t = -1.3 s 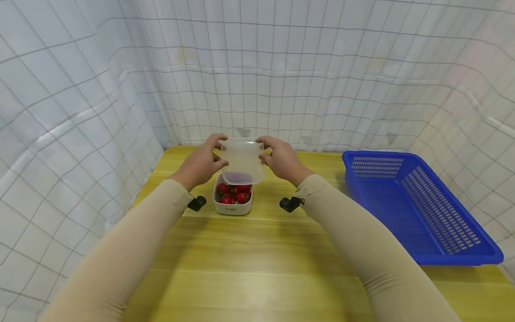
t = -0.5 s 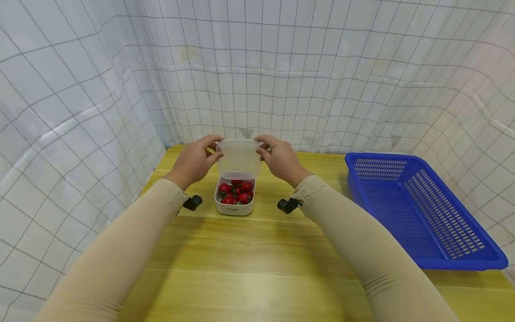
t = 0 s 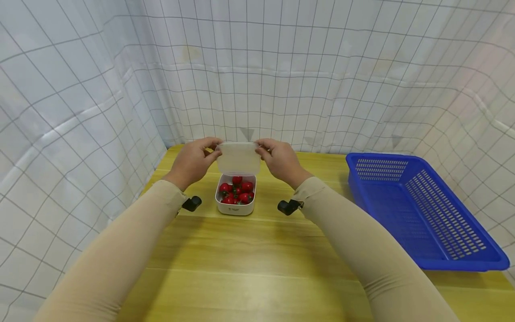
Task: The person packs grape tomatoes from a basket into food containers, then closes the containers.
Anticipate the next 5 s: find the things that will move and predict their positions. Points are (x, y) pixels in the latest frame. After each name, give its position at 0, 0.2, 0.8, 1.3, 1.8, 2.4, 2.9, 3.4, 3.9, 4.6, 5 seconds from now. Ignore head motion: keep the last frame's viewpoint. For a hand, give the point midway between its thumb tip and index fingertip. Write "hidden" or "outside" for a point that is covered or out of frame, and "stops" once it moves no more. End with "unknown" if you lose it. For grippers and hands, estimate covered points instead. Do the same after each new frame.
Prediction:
translucent plastic container lid: (239, 158) (239, 158) (239, 159) (238, 161) (237, 166) (237, 172) (237, 176) (237, 180) (238, 182) stops
left hand: (215, 148) (215, 149) (215, 153) (214, 157) (213, 163) (214, 173) (215, 180) (215, 186) (215, 191) (214, 197) (213, 200)
right hand: (246, 148) (246, 148) (247, 152) (245, 157) (245, 163) (245, 173) (244, 181) (244, 187) (243, 192) (242, 198) (241, 201)

